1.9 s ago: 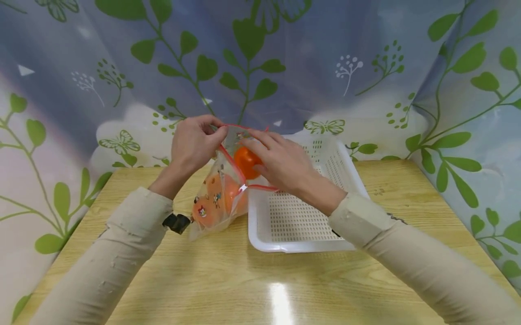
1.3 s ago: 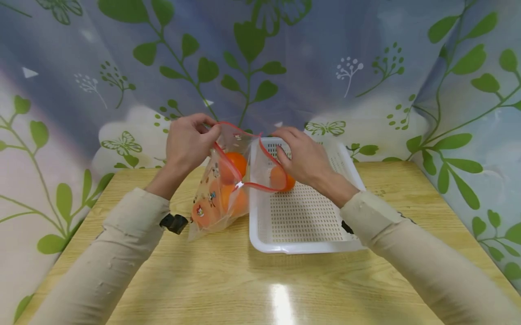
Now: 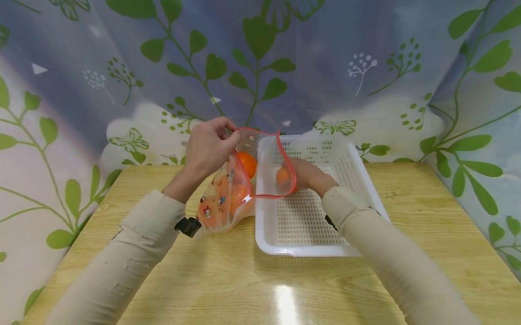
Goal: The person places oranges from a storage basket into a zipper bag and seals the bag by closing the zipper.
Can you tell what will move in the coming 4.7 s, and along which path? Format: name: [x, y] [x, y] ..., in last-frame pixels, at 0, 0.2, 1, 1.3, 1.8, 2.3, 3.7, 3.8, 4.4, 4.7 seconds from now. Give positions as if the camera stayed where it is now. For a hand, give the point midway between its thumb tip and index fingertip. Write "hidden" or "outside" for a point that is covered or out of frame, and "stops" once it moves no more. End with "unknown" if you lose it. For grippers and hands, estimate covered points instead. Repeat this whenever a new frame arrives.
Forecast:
clear zipper bag with cartoon prints and red seal: [234, 182] [235, 183] [238, 185] [238, 186] [237, 189] [238, 189] [241, 191] [241, 191] [238, 188] [236, 187]
orange: [244, 165] [244, 165] [247, 166] [247, 166] hidden hidden hidden hidden [237, 171] [229, 172]
orange: [287, 177] [290, 178] [306, 157] [306, 141] [285, 168] [284, 175] [277, 192] [276, 191] [270, 183] [251, 181]
left hand: [241, 136] [245, 137] [253, 140] [252, 140] [255, 143] [256, 144] [258, 143] [258, 143] [242, 136] [226, 135]
right hand: [280, 174] [283, 174] [302, 155] [302, 142] [282, 168] [281, 176] [272, 218] [272, 217] [273, 205] [274, 194]

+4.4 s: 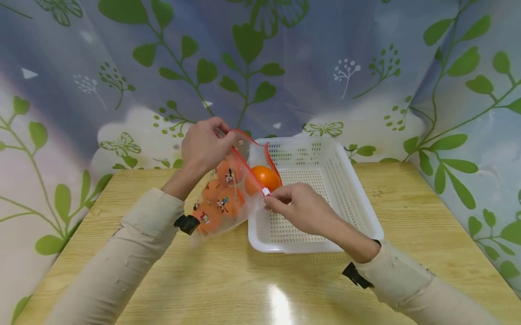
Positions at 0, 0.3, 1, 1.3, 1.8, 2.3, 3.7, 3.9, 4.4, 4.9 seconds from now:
clear zipper bag with cartoon prints and red seal: [230, 188] [229, 188] [221, 188] [220, 187] [216, 186] stops
orange: [229, 172] [221, 173] [207, 178] [204, 177] [199, 178] [192, 182] [193, 184] [194, 183] [194, 184] hidden
orange: [261, 182] [243, 180] [238, 173] [236, 170] [231, 167] [223, 165] [215, 168] [218, 167] [213, 168] [201, 174]
left hand: [233, 137] [219, 137] [202, 141] [198, 141] [197, 144] [186, 152] [247, 142] [245, 143] [231, 145] [211, 143]
right hand: [265, 204] [265, 193] [269, 173] [268, 163] [262, 150] [248, 140] [248, 146] [248, 147] [251, 147] [254, 147]

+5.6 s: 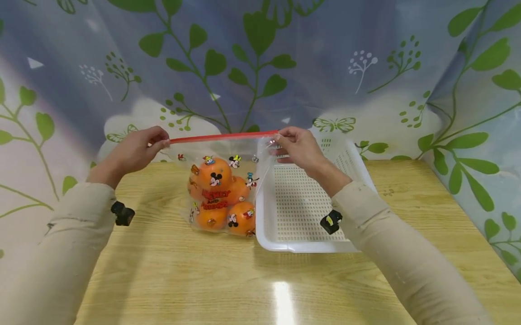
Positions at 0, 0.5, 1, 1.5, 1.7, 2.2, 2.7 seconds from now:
clear zipper bag with cartoon prints and red seal: [222, 183] [220, 187] [216, 189] [205, 195] [200, 199] [203, 199] [207, 193]
orange: [214, 174] [211, 186] [207, 193] [192, 203] [184, 206] [190, 204] [195, 186]
left hand: [175, 143] [171, 151] [161, 153] [140, 160] [132, 162] [149, 158] [168, 151]
right hand: [274, 139] [269, 145] [265, 148] [255, 158] [252, 164] [253, 159] [254, 150]

